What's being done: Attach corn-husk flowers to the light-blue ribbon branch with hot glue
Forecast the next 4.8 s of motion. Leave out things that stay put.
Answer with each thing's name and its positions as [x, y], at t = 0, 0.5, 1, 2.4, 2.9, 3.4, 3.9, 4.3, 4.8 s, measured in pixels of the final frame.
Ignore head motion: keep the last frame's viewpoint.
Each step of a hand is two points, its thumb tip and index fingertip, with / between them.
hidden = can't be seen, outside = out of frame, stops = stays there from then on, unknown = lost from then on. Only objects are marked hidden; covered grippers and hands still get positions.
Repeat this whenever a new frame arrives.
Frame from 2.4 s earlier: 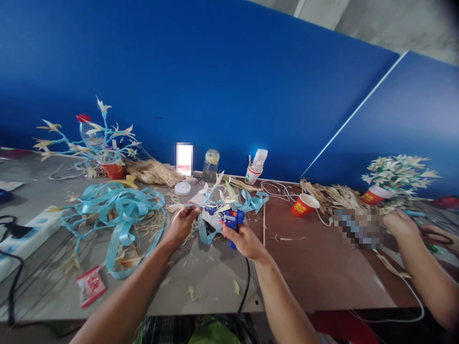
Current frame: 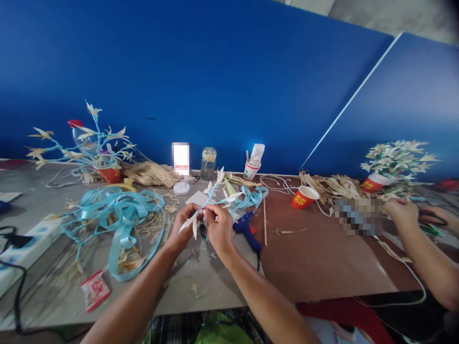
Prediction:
light-blue ribbon branch with flowers: [207, 203] [209, 204] [211, 205] [213, 204] [215, 203] [215, 203] [207, 193] [204, 192] [209, 194]
left hand: [205, 214]/[202, 215] [208, 218]/[205, 216] [207, 218]/[208, 219] [207, 214]/[208, 221] [211, 214]/[211, 214] [211, 213]/[210, 211] [201, 208]/[197, 199] [200, 207]/[196, 194] [205, 210]/[196, 193]
right hand: [206, 210]/[202, 209] [206, 213]/[204, 211] [207, 214]/[206, 212] [210, 211]/[209, 212] [211, 212]/[210, 214] [211, 211]/[210, 212] [213, 209]/[214, 210] [214, 204]/[212, 219] [212, 206]/[208, 208]

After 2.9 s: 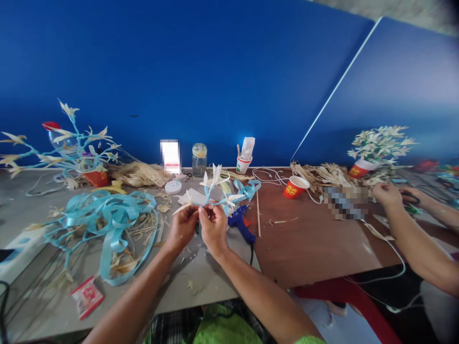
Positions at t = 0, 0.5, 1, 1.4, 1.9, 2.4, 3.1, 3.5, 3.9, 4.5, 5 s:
light-blue ribbon branch with flowers: [206, 200] [206, 200] [198, 190] [194, 190] [199, 191] [201, 195] [201, 192] [193, 187] [202, 193] [201, 195] [200, 198]
left hand: [203, 210]/[203, 211] [202, 209]/[201, 208] [192, 206]/[187, 197] [191, 205]/[187, 192] [196, 208]/[186, 191] [200, 210]/[198, 205] [194, 207]/[183, 192] [191, 205]/[181, 192] [195, 209]/[186, 195] [198, 210]/[197, 199] [199, 216]/[199, 215]
right hand: [202, 208]/[202, 211] [202, 208]/[202, 209] [205, 205]/[205, 207] [205, 201]/[203, 216] [203, 203]/[199, 205] [199, 207]/[197, 211] [190, 213]/[193, 203] [209, 199]/[211, 213] [197, 206]/[199, 209] [198, 207]/[201, 207] [196, 208]/[197, 210]

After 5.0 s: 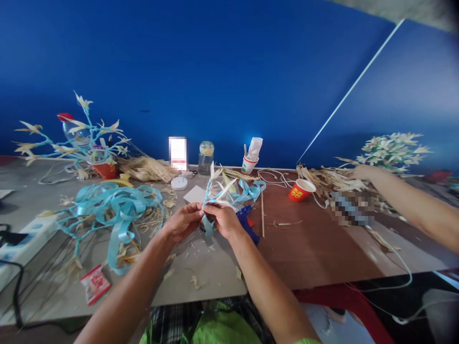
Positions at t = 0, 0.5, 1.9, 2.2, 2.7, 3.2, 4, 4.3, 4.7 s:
light-blue ribbon branch with flowers: [207, 195] [199, 190] [198, 194] [201, 194] [199, 193] [199, 193] [175, 183] [171, 184] [169, 184]
left hand: [205, 212]/[206, 212] [200, 204]/[197, 204] [201, 210]/[199, 207] [203, 210]/[201, 207] [203, 209]/[199, 208] [202, 210]/[197, 207] [183, 195]/[178, 197] [179, 195]/[175, 197] [177, 195]/[174, 198]
right hand: [204, 205]/[203, 207] [200, 208]/[199, 206] [211, 198]/[208, 213] [206, 214]/[209, 215] [210, 210]/[208, 209] [214, 201]/[212, 207] [211, 176]/[212, 188] [198, 179]/[197, 184] [180, 177]/[184, 179]

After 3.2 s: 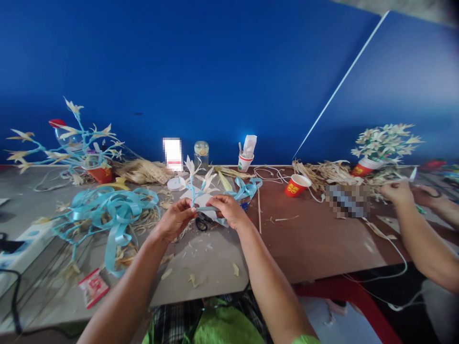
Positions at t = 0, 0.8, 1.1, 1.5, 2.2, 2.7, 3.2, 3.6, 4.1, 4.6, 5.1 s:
light-blue ribbon branch with flowers: [194, 193] [170, 184] [166, 185] [164, 185] [165, 185] [179, 187] [184, 187] stops
single corn-husk flower: hidden hidden hidden hidden [187, 162] [198, 178] [197, 184] [198, 184] [197, 185] [196, 186] [199, 191]
left hand: [197, 209]/[192, 207] [178, 196]/[173, 198] [174, 196]/[170, 198] [172, 196]/[169, 199] [174, 196]/[170, 199] [186, 198]/[182, 200] [189, 201]/[185, 201] stops
right hand: [208, 200]/[208, 206] [206, 176]/[208, 188] [194, 179]/[193, 185] [176, 178]/[181, 180] [187, 166]/[188, 169] [195, 187]/[197, 191] [195, 193]/[196, 198] [197, 193]/[197, 198] [195, 195]/[195, 200] [194, 197]/[193, 202] [198, 204]/[196, 195]

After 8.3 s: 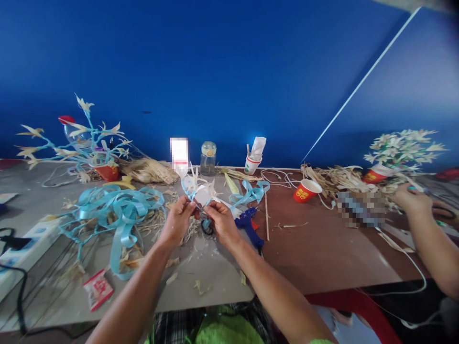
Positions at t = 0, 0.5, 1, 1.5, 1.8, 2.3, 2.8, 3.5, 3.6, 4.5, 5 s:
light-blue ribbon branch with flowers: [191, 190] [194, 191] [193, 193] [190, 200] [189, 198] [193, 193] [193, 189] [196, 190] [198, 191] [197, 188] [196, 188]
left hand: [198, 203]/[198, 205] [200, 203]/[199, 204] [199, 202]/[203, 203] [204, 211]/[204, 202] [204, 205]/[204, 202] [208, 205]/[204, 204] [204, 205]/[200, 204] [206, 205]/[203, 197] [208, 207]/[204, 196] [207, 207]/[200, 200] [206, 206]/[201, 200]
right hand: [205, 208]/[208, 211] [204, 209]/[205, 211] [210, 204]/[210, 207] stops

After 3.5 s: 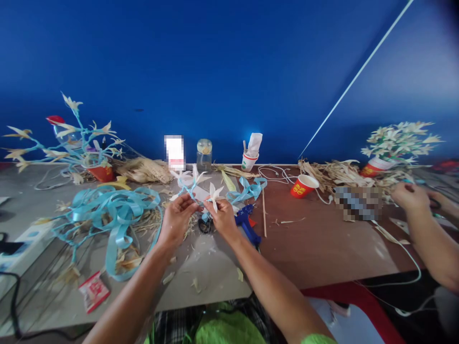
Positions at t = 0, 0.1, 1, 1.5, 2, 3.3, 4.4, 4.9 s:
light-blue ribbon branch with flowers: [190, 188] [192, 189] [191, 187] [190, 186] [188, 189] [192, 194] [187, 195] [183, 196]
single corn-husk flower: [214, 196] [213, 196] [214, 194] [212, 196] [209, 197] [202, 188] [199, 191] hidden
left hand: [201, 204]/[198, 196] [203, 206]/[199, 194] [201, 206]/[195, 198] [201, 204]/[195, 199] [201, 207]/[197, 203] [199, 214]/[198, 209] [200, 210]/[192, 215] [195, 208]/[193, 208]
right hand: [203, 202]/[202, 206] [203, 202]/[201, 206] [205, 201]/[204, 207] [204, 203]/[201, 206] [203, 205]/[201, 210] [210, 200]/[210, 207] [199, 216]/[196, 218] [195, 215]/[197, 217]

